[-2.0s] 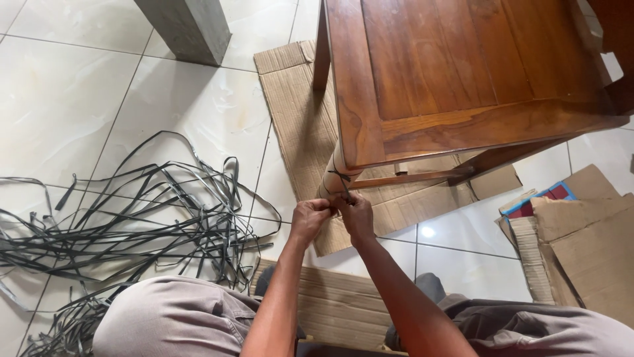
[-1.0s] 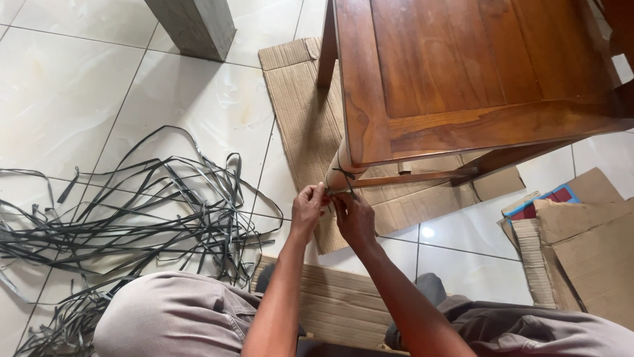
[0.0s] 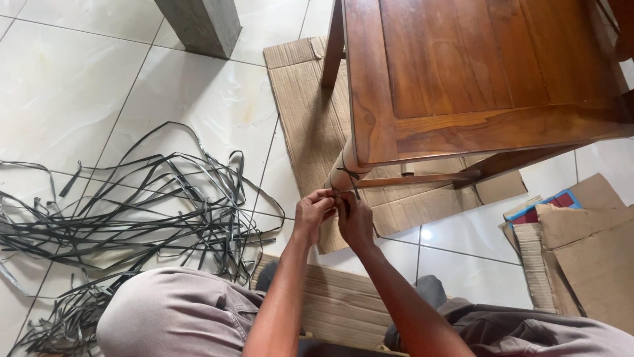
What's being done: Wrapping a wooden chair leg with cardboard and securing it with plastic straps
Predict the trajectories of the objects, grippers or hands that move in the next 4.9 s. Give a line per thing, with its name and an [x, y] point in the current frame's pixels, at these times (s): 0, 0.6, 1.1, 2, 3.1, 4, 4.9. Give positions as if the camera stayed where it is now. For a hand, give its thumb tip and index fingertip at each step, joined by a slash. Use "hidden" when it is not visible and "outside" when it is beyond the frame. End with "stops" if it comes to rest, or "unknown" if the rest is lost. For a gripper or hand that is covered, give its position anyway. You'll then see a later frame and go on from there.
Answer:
left hand: [334, 200]/[334, 192] [325, 193]/[326, 191] [323, 186]/[323, 188] [335, 201]/[334, 197] [327, 203]/[331, 202] [316, 183]/[325, 192] [332, 196]/[333, 196]

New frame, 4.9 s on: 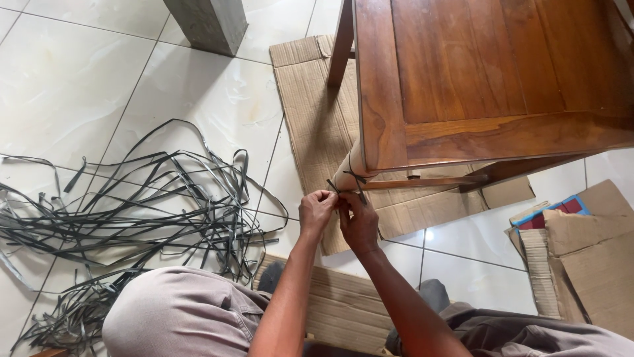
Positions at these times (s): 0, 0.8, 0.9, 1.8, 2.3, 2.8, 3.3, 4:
short black plastic strap: [336, 193] [337, 195] [337, 196] [338, 197] [338, 197] [335, 197] [327, 182] [327, 182]
left hand: [336, 197]/[337, 198] [335, 200]/[336, 199] [335, 199]/[335, 196] [335, 198]/[336, 197] [329, 192]/[332, 190] [322, 181]/[326, 179] [331, 148]/[340, 144] [386, 144]/[377, 124]
right hand: [340, 203]/[339, 198] [344, 205]/[340, 200] [342, 205]/[340, 201] [343, 203]/[344, 202] [345, 204]/[346, 206] [351, 210]/[353, 211] [421, 180]/[422, 182] outside/[632, 115]

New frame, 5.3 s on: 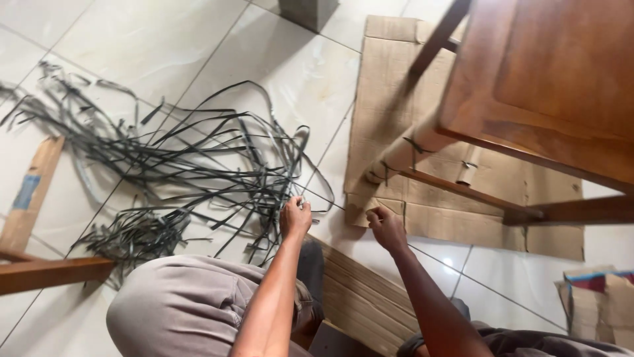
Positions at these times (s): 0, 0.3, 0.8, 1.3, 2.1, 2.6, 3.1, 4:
bunch of short black plastic straps: [137, 236] [137, 236] [137, 236] [112, 234] [209, 180] [278, 188] [337, 163] [264, 179]
left hand: [307, 202]/[302, 199] [252, 210]/[245, 207] [147, 223]/[111, 274] [170, 253]/[154, 259] [242, 188]/[241, 186] [300, 204]/[298, 205] [338, 181]/[337, 171] [254, 203]/[253, 204]
right hand: [368, 215]/[367, 215] [325, 232]/[327, 218] [303, 261]/[318, 230] [298, 260]/[315, 243] [297, 251]/[307, 228] [345, 245]/[349, 233] [350, 246]/[355, 238] [360, 248]/[366, 242]

